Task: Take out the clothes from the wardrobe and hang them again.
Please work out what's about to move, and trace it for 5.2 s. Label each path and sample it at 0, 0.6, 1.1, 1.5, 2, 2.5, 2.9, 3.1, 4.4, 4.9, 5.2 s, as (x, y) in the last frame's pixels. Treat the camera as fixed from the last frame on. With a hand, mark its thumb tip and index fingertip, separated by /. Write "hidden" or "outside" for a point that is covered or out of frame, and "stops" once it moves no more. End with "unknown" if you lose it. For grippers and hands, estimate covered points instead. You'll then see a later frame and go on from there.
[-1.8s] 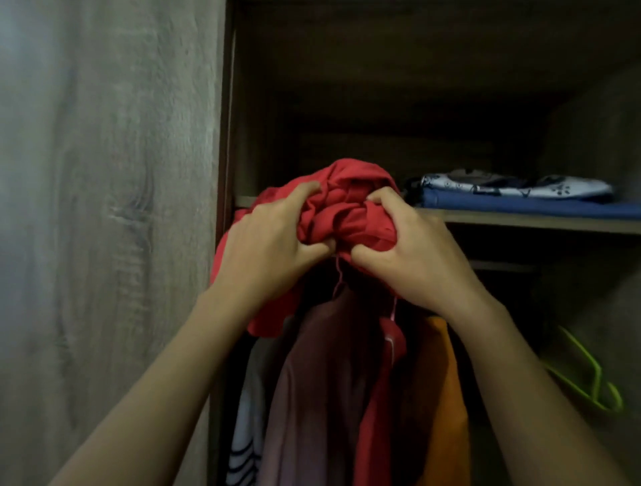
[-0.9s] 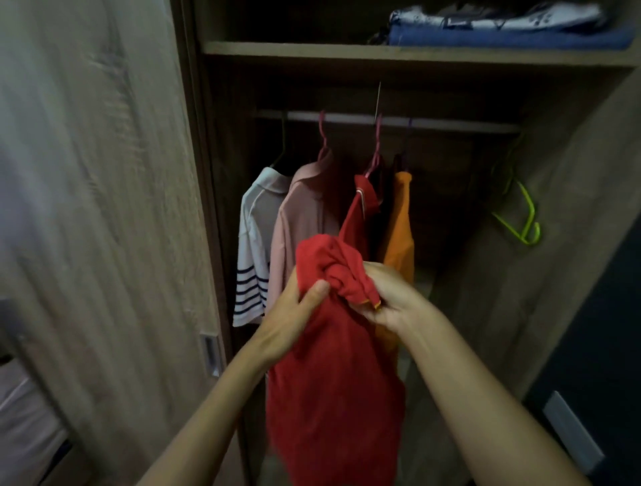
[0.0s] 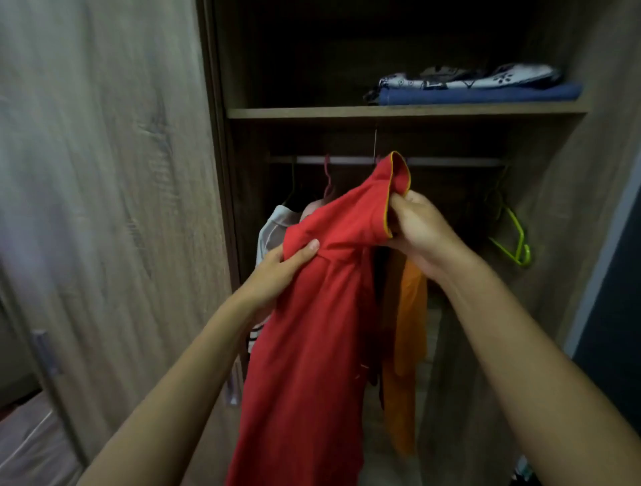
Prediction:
red polo shirt with yellow trim: (316, 331) (343, 322) (316, 325) (338, 346) (322, 350) (332, 339) (319, 315) (325, 295) (372, 247) (344, 263) (325, 297)
lime green plastic hanger: (511, 233) (511, 233) (511, 233) (511, 233) (511, 233) (511, 233) (511, 233) (511, 233) (441, 194) (422, 193) (426, 196)
left hand: (318, 246)/(323, 244) (308, 220)/(320, 221) (334, 217)/(355, 185) (332, 305)/(321, 326) (352, 254)/(350, 266) (290, 241)/(292, 240) (314, 196)/(317, 199) (349, 194)/(353, 190) (379, 186)/(381, 183) (353, 188)/(352, 187) (328, 206)/(323, 217)
right hand: (378, 195)/(358, 197) (410, 245)/(408, 234) (344, 250)/(336, 251) (362, 262)/(355, 250) (350, 278)/(343, 243) (389, 230)/(387, 218) (400, 251)/(403, 258) (435, 234)/(445, 232) (448, 164)/(445, 180) (446, 155)/(437, 169) (442, 182)/(440, 189)

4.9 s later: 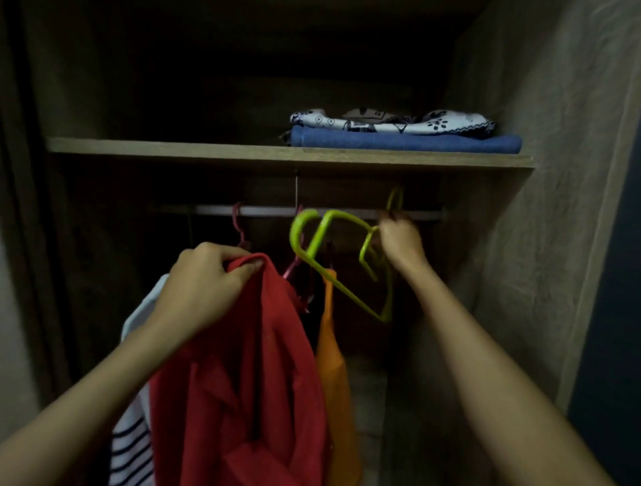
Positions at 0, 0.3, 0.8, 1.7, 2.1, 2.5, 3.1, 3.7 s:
red polo shirt with yellow trim: (245, 381) (207, 453) outside outside outside outside outside (393, 376)
lime green plastic hanger: (356, 256) (363, 265) (235, 381) outside outside (256, 442) (450, 354) (388, 242)
left hand: (259, 259)/(259, 256) (219, 288)/(215, 303) (143, 324)/(137, 350) outside outside outside (332, 372)/(345, 329) (348, 342)/(338, 276)
right hand: (381, 210)/(372, 226) (380, 246)/(378, 257) (317, 349)/(303, 379) (151, 394)/(180, 419) (162, 381)/(210, 407) outside/(224, 434) (415, 432)/(433, 382) (395, 276)/(390, 260)

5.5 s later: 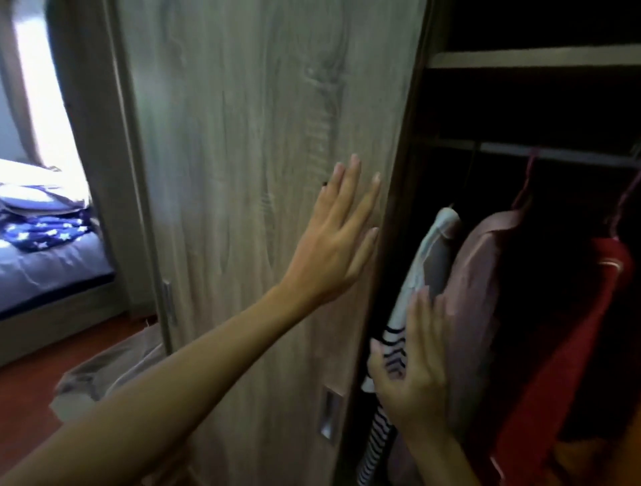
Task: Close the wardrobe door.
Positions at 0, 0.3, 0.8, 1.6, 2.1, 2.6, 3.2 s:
wooden sliding wardrobe door: (265, 240) (168, 165) (182, 123) (294, 154) (523, 194) outside outside
left hand: (370, 226)/(368, 177) (307, 191)/(305, 147) (321, 194)/(317, 151) (420, 194)/(427, 138) (615, 243)/outside outside outside
right hand: (377, 330)/(421, 286) (309, 266)/(338, 229) (321, 263)/(336, 226) (421, 297)/(454, 260) (582, 362)/outside outside outside

